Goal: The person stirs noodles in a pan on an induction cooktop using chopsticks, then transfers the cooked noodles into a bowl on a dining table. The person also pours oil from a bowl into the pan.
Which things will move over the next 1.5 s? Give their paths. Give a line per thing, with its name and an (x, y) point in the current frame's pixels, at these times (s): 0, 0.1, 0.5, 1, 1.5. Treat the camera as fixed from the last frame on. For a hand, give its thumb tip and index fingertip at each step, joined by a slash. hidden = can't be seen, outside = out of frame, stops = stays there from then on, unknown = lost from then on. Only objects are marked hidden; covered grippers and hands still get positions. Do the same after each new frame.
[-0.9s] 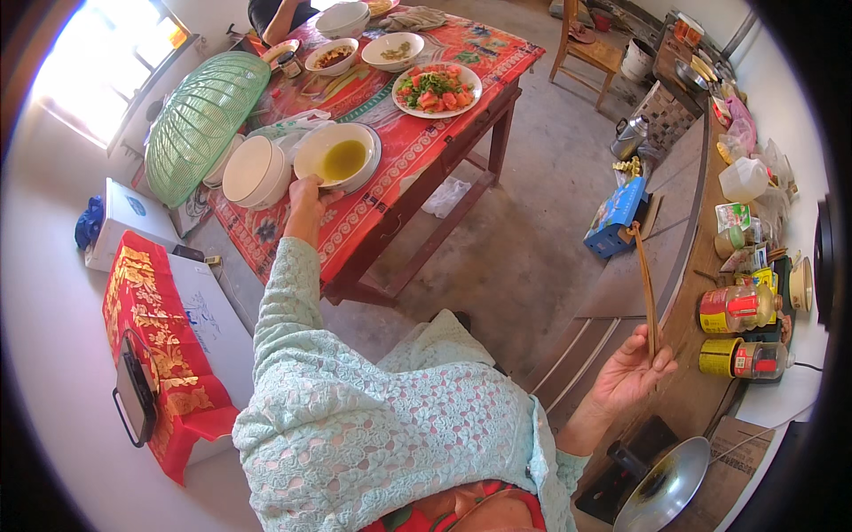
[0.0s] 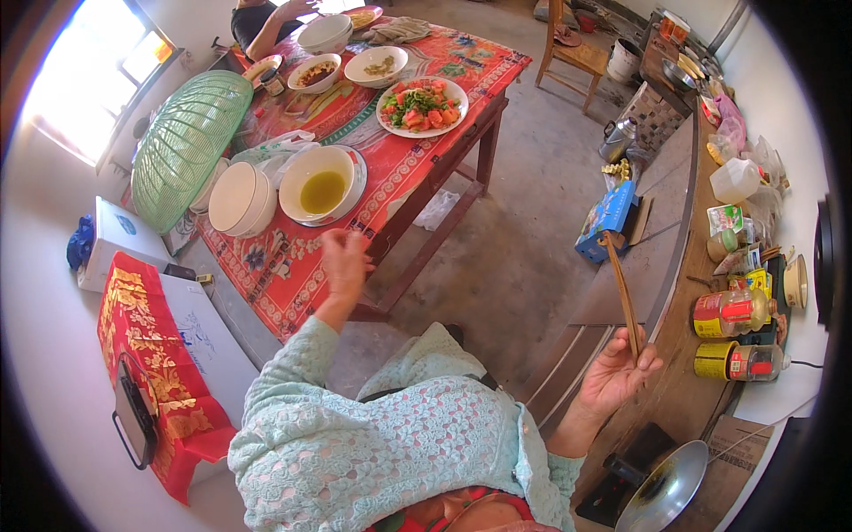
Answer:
pair of wooden chopsticks: (623, 295) (621, 293) (617, 290) (610, 274) (594, 291)
left hand: (357, 231)/(350, 233) (391, 217)/(388, 218) (425, 139)/(429, 143) (420, 132)/(413, 128) (423, 127)/(423, 113)
right hand: (659, 363)/(636, 363) (658, 360)/(636, 361) (654, 353)/(632, 354) (657, 332)/(634, 333) (646, 343)/(620, 342)

